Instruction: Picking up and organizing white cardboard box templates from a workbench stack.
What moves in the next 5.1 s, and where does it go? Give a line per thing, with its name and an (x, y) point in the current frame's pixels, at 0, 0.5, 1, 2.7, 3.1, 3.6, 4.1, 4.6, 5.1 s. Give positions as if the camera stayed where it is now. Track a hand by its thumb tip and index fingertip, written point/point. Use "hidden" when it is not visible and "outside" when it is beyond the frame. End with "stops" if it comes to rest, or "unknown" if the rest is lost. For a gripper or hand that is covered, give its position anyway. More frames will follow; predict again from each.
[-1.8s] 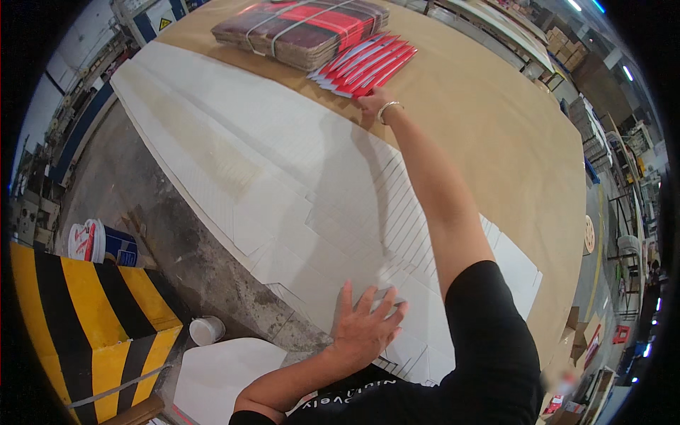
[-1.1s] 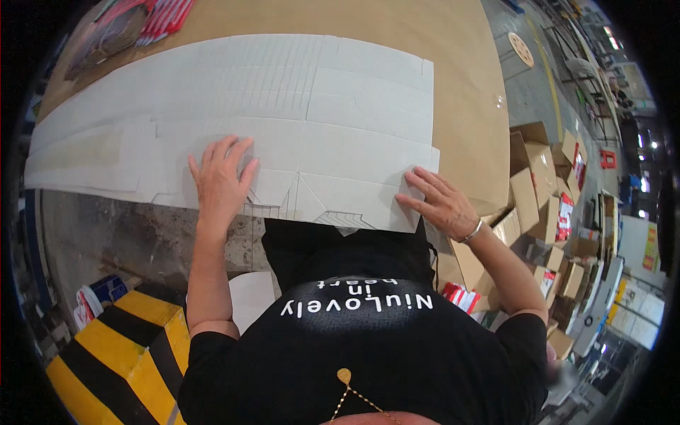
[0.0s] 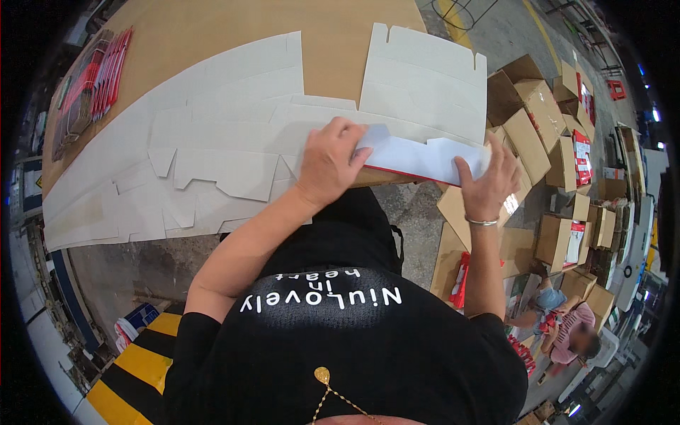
red and white box template: (377, 130) (378, 135) (416, 151) (326, 119) (317, 114) (343, 107) (347, 106) (351, 100) outside
left hand: (358, 163)/(361, 149) (339, 167)/(364, 135) (390, 191)/(418, 168) (240, 186)/(242, 167) (198, 152)/(180, 138) (275, 166)/(279, 128) (287, 161)/(288, 128) (300, 137)/(295, 105) (195, 173)/(175, 154)
right hand: (455, 160)/(479, 143) (391, 182)/(385, 165) (429, 179)/(416, 182) (367, 160)/(335, 146) (358, 174)/(335, 149) (364, 165)/(322, 161) (360, 175)/(321, 168) (357, 170)/(325, 155) (417, 42)/(422, 18)

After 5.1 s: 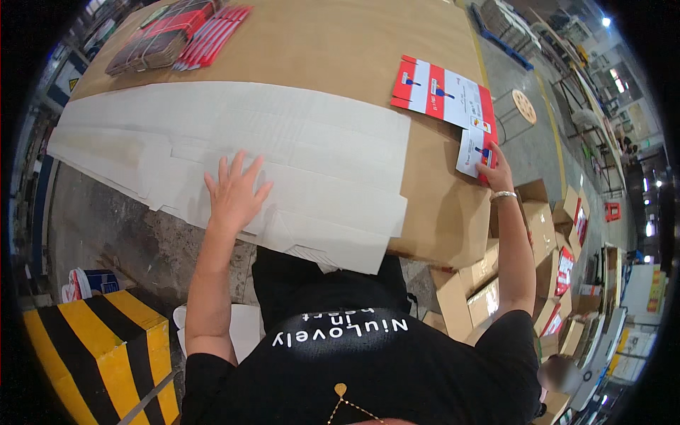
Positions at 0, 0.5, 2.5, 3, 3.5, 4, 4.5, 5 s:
red and white box template: (452, 106) (422, 52) hidden hidden hidden hidden hidden hidden
red and white box template: (324, 191) (324, 191) (333, 188) (425, 218) (436, 221) (440, 223) (449, 224) (421, 209)
left hand: (271, 185)/(257, 155) (275, 198)/(268, 168) (282, 200)/(276, 158) (396, 254)/(410, 235) (391, 252)/(416, 242) (400, 244)/(434, 236) (424, 283)/(445, 250) (335, 239)/(359, 208)
right hand: (477, 159)/(487, 140) (439, 78)/(437, 76) (405, 240)/(391, 219) (469, 280)/(480, 267) (428, 261)/(431, 245) (424, 278)/(431, 266) (463, 248)/(471, 238) (407, 249)/(405, 219)

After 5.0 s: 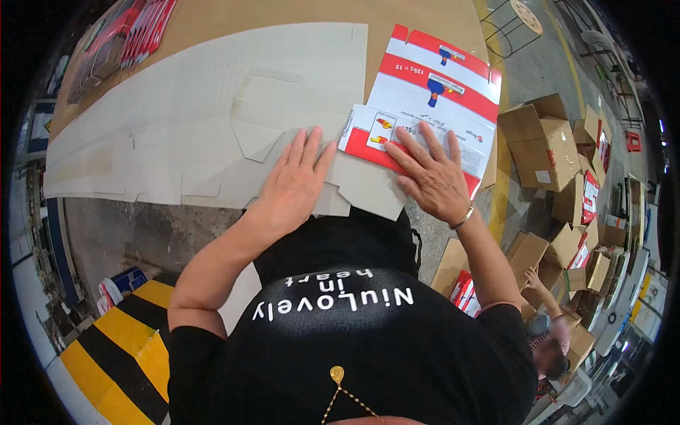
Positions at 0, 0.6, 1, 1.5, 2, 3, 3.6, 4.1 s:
red and white box template: (404, 127) (402, 129) (403, 112) (381, 112) (381, 110) (407, 110) (405, 103) (429, 8)
left hand: (309, 181)/(326, 141) (312, 184)/(323, 155) (324, 148)/(319, 136) (269, 159)/(277, 141) (259, 114)/(214, 106) (336, 150)/(342, 115) (356, 99)/(353, 67) (242, 149)/(230, 125)
right hand: (396, 178)/(386, 143) (403, 180)/(387, 150) (415, 174)/(397, 152) (414, 167)/(395, 145) (400, 174)/(385, 146) (395, 180)/(368, 162) (401, 168)/(382, 145) (485, 47)/(495, 40)

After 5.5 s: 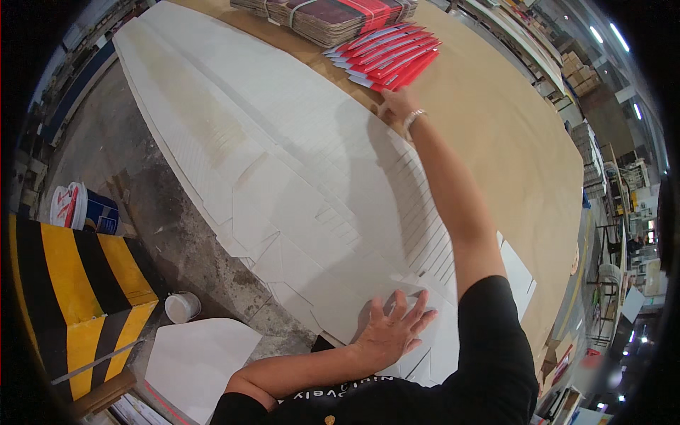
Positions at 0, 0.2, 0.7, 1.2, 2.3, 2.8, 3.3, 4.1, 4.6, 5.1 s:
red and white box template: (407, 71) (449, 65) (425, 66) (425, 66) (425, 66) (425, 66) hidden hidden hidden hidden
red and white box template: (441, 324) (441, 324) (441, 324) (474, 334) (498, 373) (496, 379) (497, 392) (498, 375) (509, 394) (506, 367)
left hand: (421, 342)/(439, 314) (431, 340)/(449, 313) (419, 320)/(438, 297) (408, 308)/(422, 284) (468, 375)/(473, 365) (449, 375)/(474, 369) (455, 396)/(486, 394) (434, 362)/(469, 350) (455, 361)/(452, 353) (436, 356)/(451, 349)
right hand: (392, 87)/(398, 97) (411, 92)/(417, 86) (480, 389)/(478, 371) (458, 384)/(462, 370) (487, 403)/(511, 397) (470, 393)/(475, 390) (474, 398)/(462, 398) (465, 384)/(489, 363) (490, 408)/(512, 398) (468, 384)/(482, 373)

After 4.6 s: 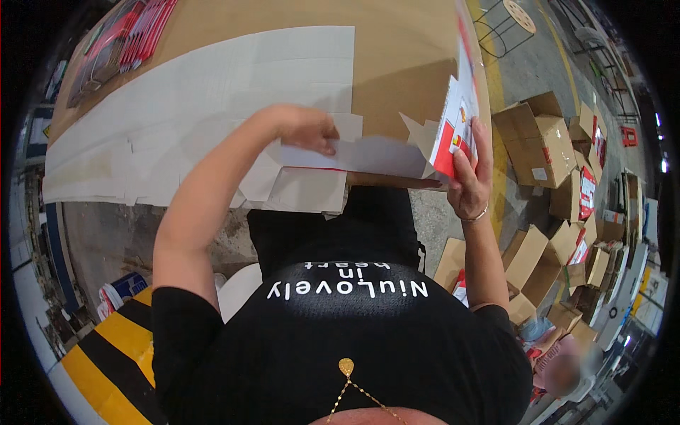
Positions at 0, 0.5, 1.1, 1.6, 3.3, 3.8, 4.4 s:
red and white box template: (420, 143) (401, 120) (391, 118) (394, 119) (421, 73) outside (223, 4)
left hand: (324, 156)/(323, 151) (306, 166)/(309, 148) (263, 111)/(220, 96) (268, 111)/(268, 107) (343, 81)/(321, 48) (264, 151)/(258, 119) (275, 157)/(263, 124)
right hand: (426, 181)/(431, 147) (404, 174)/(389, 148) (400, 182)/(389, 157) (404, 179)/(384, 158) (459, 124)/(449, 110) (480, 23)/(477, 16) outside

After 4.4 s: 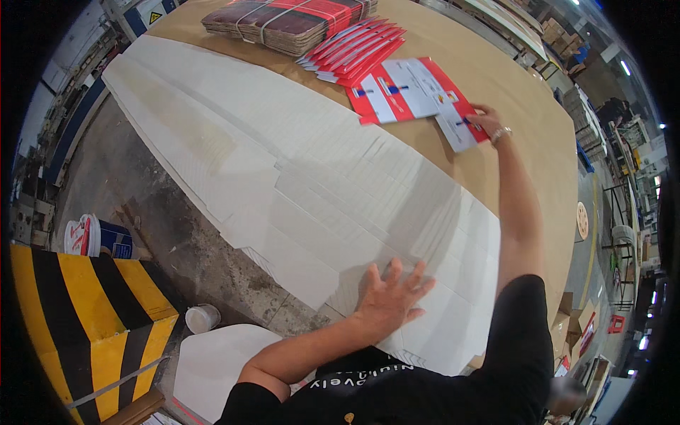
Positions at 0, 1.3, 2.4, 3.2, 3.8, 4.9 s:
red and white box template: (430, 303) (427, 305) (490, 338) (495, 339) (501, 324) (503, 320)
left hand: (414, 309)/(427, 280) (402, 298)/(418, 273) (471, 351)/(480, 342) (459, 356)/(489, 354) (449, 380)/(472, 349) (448, 310)/(452, 292)
right hand: (458, 116)/(460, 105) (477, 365)/(466, 349) (502, 378)/(518, 368) (478, 380)/(486, 372) (496, 361)/(504, 346) (476, 355)/(486, 338)

